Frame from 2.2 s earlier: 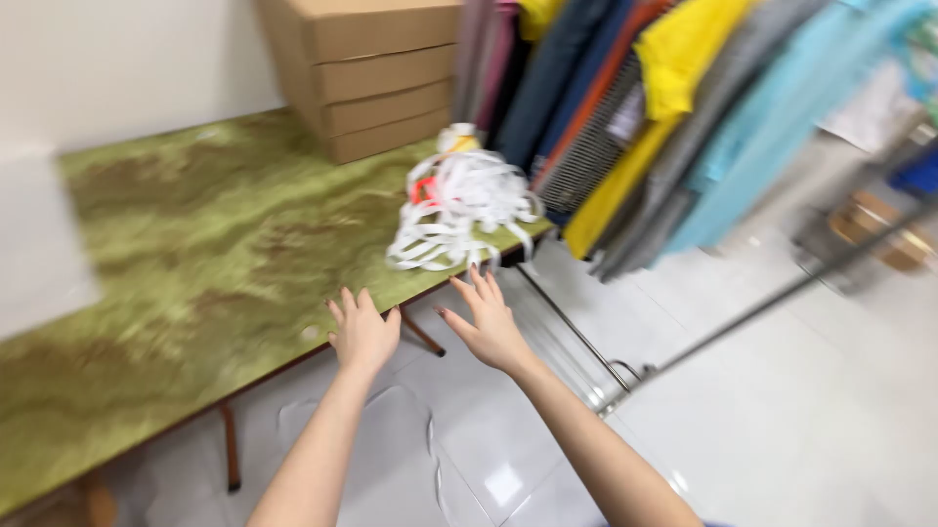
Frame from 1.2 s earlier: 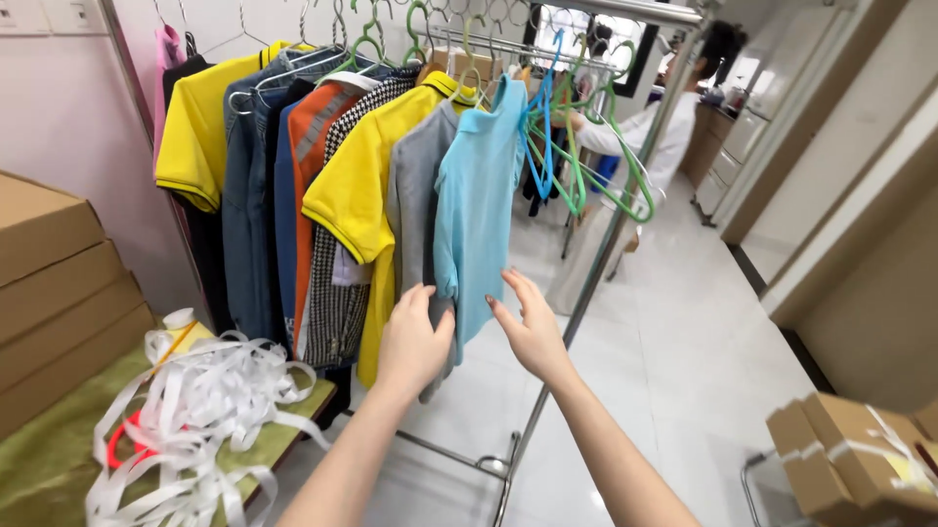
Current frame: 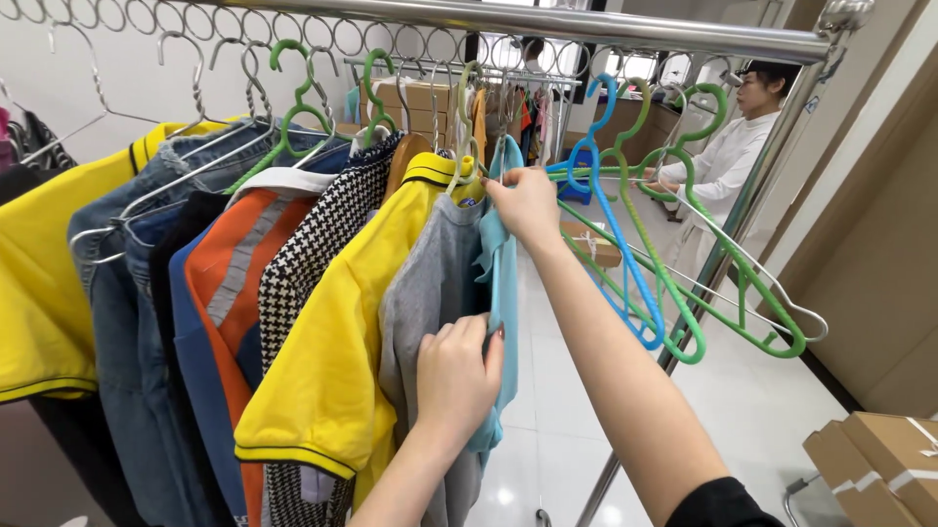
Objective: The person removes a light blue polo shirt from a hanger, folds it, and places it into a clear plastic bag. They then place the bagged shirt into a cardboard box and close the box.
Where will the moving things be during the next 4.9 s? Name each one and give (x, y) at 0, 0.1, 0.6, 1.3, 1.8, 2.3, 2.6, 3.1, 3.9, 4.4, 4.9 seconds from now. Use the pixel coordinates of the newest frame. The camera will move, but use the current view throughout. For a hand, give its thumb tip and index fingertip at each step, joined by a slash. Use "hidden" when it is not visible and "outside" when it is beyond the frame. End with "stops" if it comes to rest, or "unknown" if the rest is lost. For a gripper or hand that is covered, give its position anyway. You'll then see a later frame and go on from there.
light blue polo shirt: (503, 285) (501, 283) (513, 290) (542, 345) (578, 437) (605, 499) outside outside outside outside (488, 517)
silver wire hanger: (503, 164) (501, 164) (517, 156) (556, 238) (617, 381) (667, 488) outside outside outside outside (602, 475)
left hand: (499, 336)/(494, 323) (508, 331)/(501, 320) (494, 312)/(494, 303) (486, 303)/(486, 296) (564, 351)/(527, 294) (601, 416)/(598, 350) (589, 427)/(601, 375) (541, 475)/(542, 465) (454, 493)/(462, 515) outside outside
right hand: (482, 184)/(492, 191) (491, 184)/(496, 194) (509, 166)/(507, 183) (557, 243)/(552, 262) (615, 407)/(628, 436) (656, 525)/outside outside outside outside outside (603, 467)/outside

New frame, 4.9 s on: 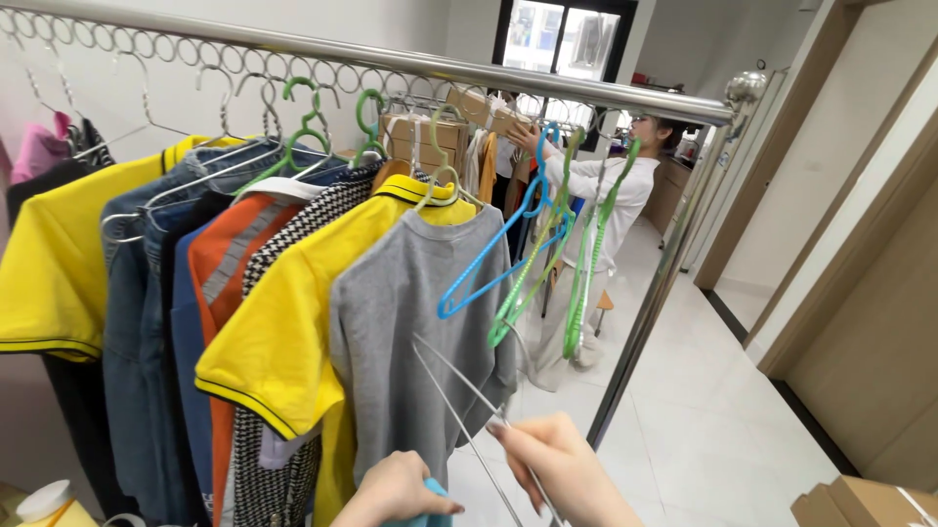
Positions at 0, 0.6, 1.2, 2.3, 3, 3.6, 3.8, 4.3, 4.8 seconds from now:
light blue polo shirt: (432, 509) (440, 467) (448, 434) (416, 455) (422, 489) outside outside hidden hidden
silver wire hanger: (498, 439) (488, 367) (531, 257) (491, 262) (491, 262) (491, 262) (491, 262) hidden hidden
left hand: (465, 511)/(416, 504) (448, 404)/(418, 416) (468, 364)/(434, 375) (448, 361)/(423, 369) (408, 394)/(376, 421) outside outside unknown
right hand: (490, 423)/(533, 491) (457, 286)/(465, 315) (519, 203)/(526, 216) (477, 453)/(482, 434) (504, 478)/(508, 471) outside outside outside unknown

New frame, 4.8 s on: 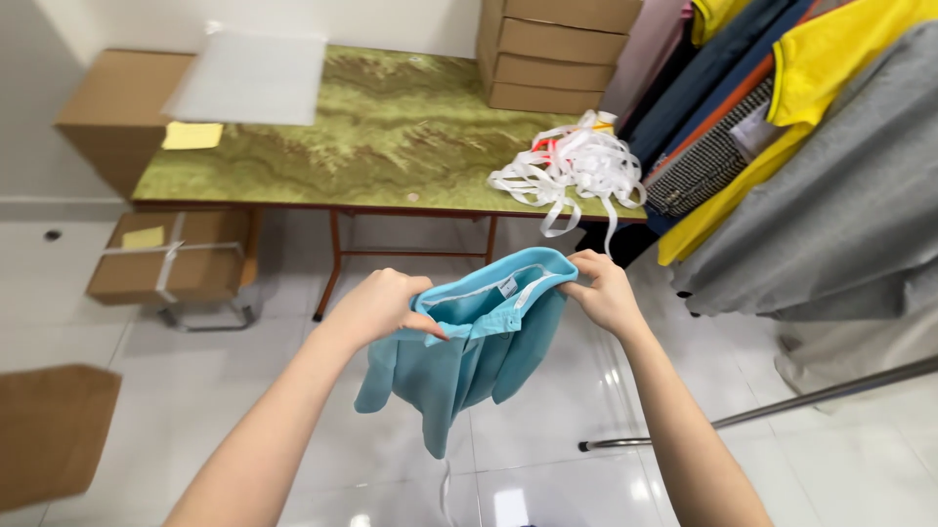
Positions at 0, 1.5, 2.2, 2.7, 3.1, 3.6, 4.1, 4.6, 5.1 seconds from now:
light blue polo shirt: (462, 348) outside (444, 449) (418, 286) (394, 122) (397, 15) (381, 42) (380, 101) (391, 121)
left hand: (443, 341)/(420, 312) (321, 468)/(316, 488) (370, 367)/(368, 370) (357, 221)/(352, 220) (341, 51)/(335, 48) outside outside (351, 104)/(338, 88) (382, 107)/(375, 109)
right hand: (559, 287)/(560, 279) (557, 441)/(557, 435) (564, 355)/(564, 349) (517, 221)/(516, 214) (491, 63)/(492, 47) outside outside (416, 95)/(422, 88) (397, 95)/(406, 97)

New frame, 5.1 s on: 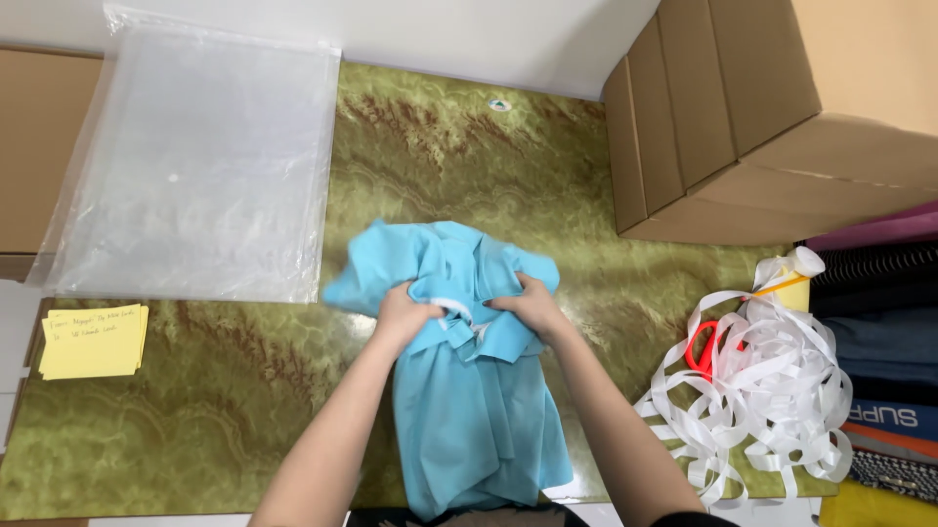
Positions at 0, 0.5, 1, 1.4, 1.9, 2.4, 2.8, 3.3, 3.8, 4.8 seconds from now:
light blue polo shirt: (462, 351) (474, 278) (474, 266) (507, 251) (493, 248) (508, 273) (509, 251) (546, 150) (567, 123) (561, 132)
clear plastic zip bag: (198, 164) (198, 164) (198, 164) (198, 164) (198, 164) (198, 164) (198, 164) (198, 164) (198, 164) (213, 177)
left hand: (446, 313)/(431, 292) (419, 287)/(394, 269) (468, 244)/(429, 269) (450, 232)/(420, 213) (506, 255)/(446, 249) (490, 252)/(455, 223) (485, 234)/(463, 207) (451, 211)/(423, 189) (413, 226)/(401, 205) (268, 283)/(260, 256)
right hand: (479, 305)/(492, 279) (526, 288)/(533, 289) (477, 248)/(501, 229) (536, 266)/(552, 277) (503, 208)/(523, 179) (537, 219)/(561, 218) (463, 304)/(512, 240) (477, 186)/(531, 132) (519, 154)/(548, 113) (350, 276)/(354, 224)

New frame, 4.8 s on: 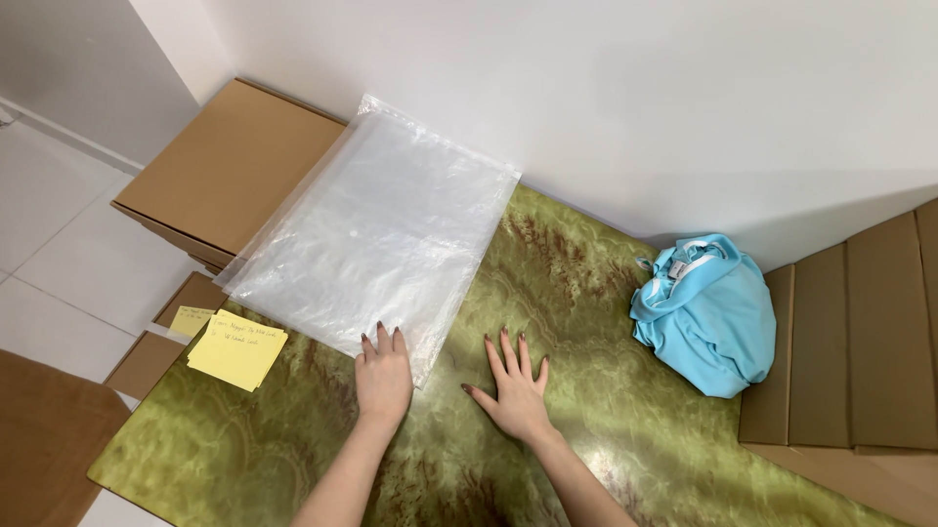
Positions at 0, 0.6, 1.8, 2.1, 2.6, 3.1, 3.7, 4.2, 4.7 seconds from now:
clear plastic zip bag: (378, 242) (412, 361) (492, 332) (481, 332) (457, 324) (461, 328) (443, 341) (438, 349) (436, 358)
left hand: (389, 358)/(393, 331) (469, 491)/(482, 470) (478, 453)/(470, 407) (453, 451)/(440, 412) (510, 491)/(520, 506) (508, 492)/(510, 508) (479, 503)/(476, 521) (429, 512)/outside (412, 508)/outside
right hand: (467, 386)/(487, 337) (519, 327)/(512, 335) (586, 440)/(587, 456) (571, 446)/(602, 449) (544, 473)/(542, 470) (519, 487)/(526, 512) (490, 498)/(497, 512) (599, 409)/(601, 425) (596, 407)/(594, 420)

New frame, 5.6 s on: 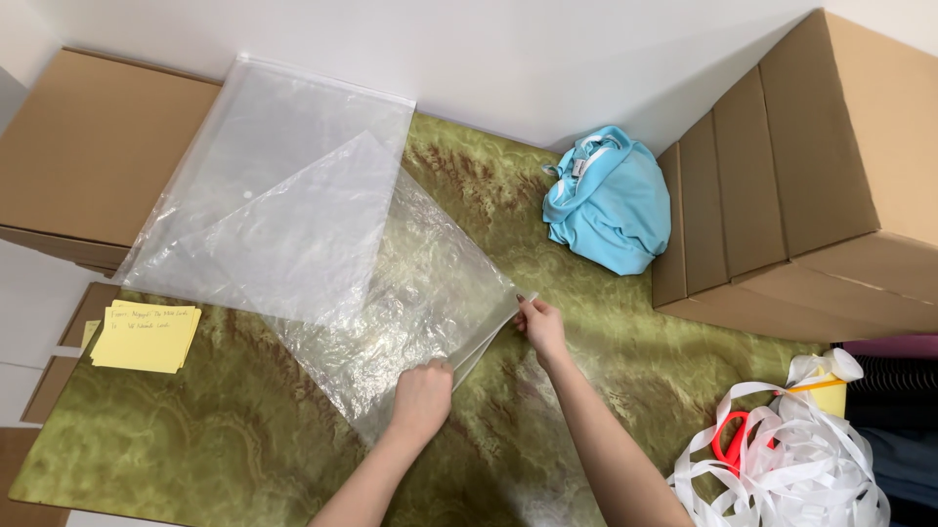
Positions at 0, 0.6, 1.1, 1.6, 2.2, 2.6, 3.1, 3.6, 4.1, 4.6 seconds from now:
light blue polo shirt: (608, 201) (608, 201) (608, 201) (608, 201) (603, 213) (566, 324) (567, 344) (605, 325) (531, 363) (505, 329)
clear plastic zip bag: (359, 285) (358, 287) (369, 277) (374, 259) (376, 245) (371, 250) (371, 256) (369, 259) (373, 255) (381, 238)
left hand: (443, 376)/(444, 380) (438, 369)/(442, 381) (456, 344)/(452, 360) (442, 298)/(445, 307) (457, 286)/(454, 300) (456, 292)/(455, 304) (464, 304)/(463, 317) (480, 312)/(481, 320) (489, 322)/(481, 335) (481, 326)/(475, 341)
right hand: (520, 299)/(516, 313) (519, 289)/(513, 305) (497, 318)/(497, 339) (560, 251)/(564, 242) (573, 241)/(608, 212) (560, 329)/(590, 301) (535, 314)/(557, 273) (631, 302)/(639, 271) (492, 324)/(489, 319) (510, 312)/(516, 271)

